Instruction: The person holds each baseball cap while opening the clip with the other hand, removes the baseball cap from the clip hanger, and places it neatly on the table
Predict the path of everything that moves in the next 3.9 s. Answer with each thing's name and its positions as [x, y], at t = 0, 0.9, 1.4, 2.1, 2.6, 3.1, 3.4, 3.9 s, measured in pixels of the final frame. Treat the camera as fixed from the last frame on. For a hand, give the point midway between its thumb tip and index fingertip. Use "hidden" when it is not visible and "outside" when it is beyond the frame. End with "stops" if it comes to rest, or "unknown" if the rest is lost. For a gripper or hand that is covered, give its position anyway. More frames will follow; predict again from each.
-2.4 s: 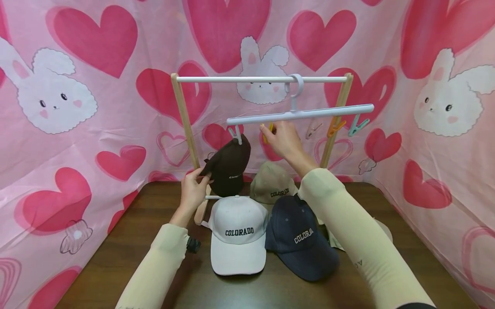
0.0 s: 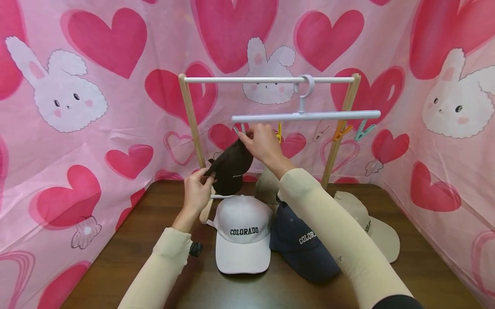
dark brown baseball cap: [231, 167] [231, 168] [231, 169] [229, 172] [228, 172] [225, 171] [224, 172] [226, 177]
left hand: [214, 173] [216, 176] [216, 177] [212, 178] [209, 180] [206, 180] stops
right hand: [240, 136] [241, 134] [244, 136] [239, 130] [240, 134] [241, 136] [246, 145] [277, 155]

